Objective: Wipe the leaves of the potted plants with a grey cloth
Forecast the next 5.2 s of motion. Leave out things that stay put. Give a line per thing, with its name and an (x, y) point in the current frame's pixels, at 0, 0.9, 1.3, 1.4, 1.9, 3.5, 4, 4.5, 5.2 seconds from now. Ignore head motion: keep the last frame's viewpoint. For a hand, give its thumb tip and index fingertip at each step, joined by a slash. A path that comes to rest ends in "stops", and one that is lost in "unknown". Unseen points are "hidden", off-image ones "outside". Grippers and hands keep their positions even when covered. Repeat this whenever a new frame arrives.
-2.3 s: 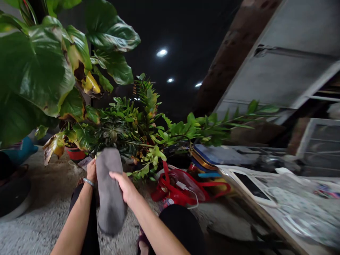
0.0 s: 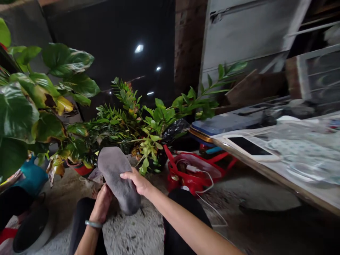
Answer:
grey cloth: (119, 178) (112, 155) (135, 182) (133, 183) (119, 153) (123, 161) (121, 156) (117, 152) (112, 188)
left hand: (109, 185)/(113, 179) (112, 151)/(108, 147) (138, 178)/(138, 175) (138, 181)/(138, 179) (122, 141)/(122, 141) (129, 153)/(130, 155) (122, 147)/(123, 148) (115, 144)/(118, 145) (115, 165)/(116, 167)
right hand: (122, 175)/(119, 173) (150, 154)/(142, 158) (143, 150)/(143, 152) (142, 153)/(144, 154) (145, 153)/(146, 155) (144, 157)/(143, 157) stops

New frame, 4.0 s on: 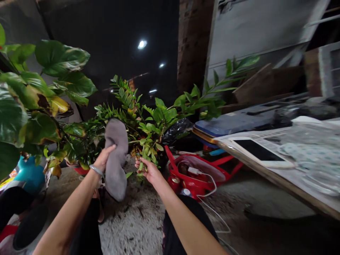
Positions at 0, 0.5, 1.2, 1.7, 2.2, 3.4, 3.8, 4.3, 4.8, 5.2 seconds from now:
grey cloth: (116, 159) (113, 155) (105, 194) (91, 186) hidden (91, 179) (93, 152) (102, 144) (107, 156) (117, 201)
left hand: (117, 150)/(119, 150) (110, 147)/(114, 147) (109, 169)/(110, 171) (90, 169)/(92, 170) unknown

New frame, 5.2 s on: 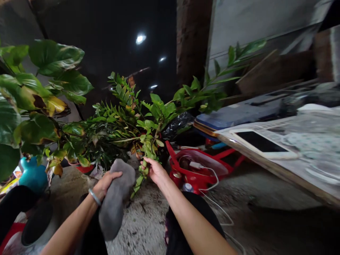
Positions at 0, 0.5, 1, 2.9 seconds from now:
grey cloth: (116, 196) (130, 187) (124, 170) (120, 163)
left hand: (122, 169)/(123, 169) (133, 168)/(136, 167) (125, 152)/(127, 154) (123, 156)/(125, 157)
right hand: (143, 159)/(143, 158) (140, 160)/(140, 162) (141, 160)/(141, 159) (139, 162)/(138, 163)

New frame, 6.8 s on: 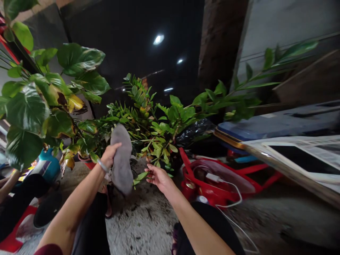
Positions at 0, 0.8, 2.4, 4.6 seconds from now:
grey cloth: (122, 159) (126, 159) (144, 220) (101, 160)
left hand: (123, 145)/(124, 146) (124, 145)/(125, 144) (138, 219)/(140, 204) (97, 161)/(100, 161)
right hand: (148, 166)/(148, 166) (147, 163)/(144, 167) (150, 211)/(147, 202) (99, 152)/(101, 146)

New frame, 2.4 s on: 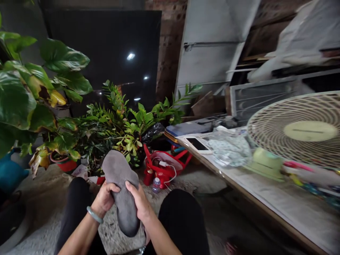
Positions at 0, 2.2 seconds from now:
grey cloth: (123, 190) (87, 151)
left hand: (118, 190)/(120, 180) (77, 158)/(80, 158)
right hand: (127, 181)/(124, 179) (85, 144)/(87, 140)

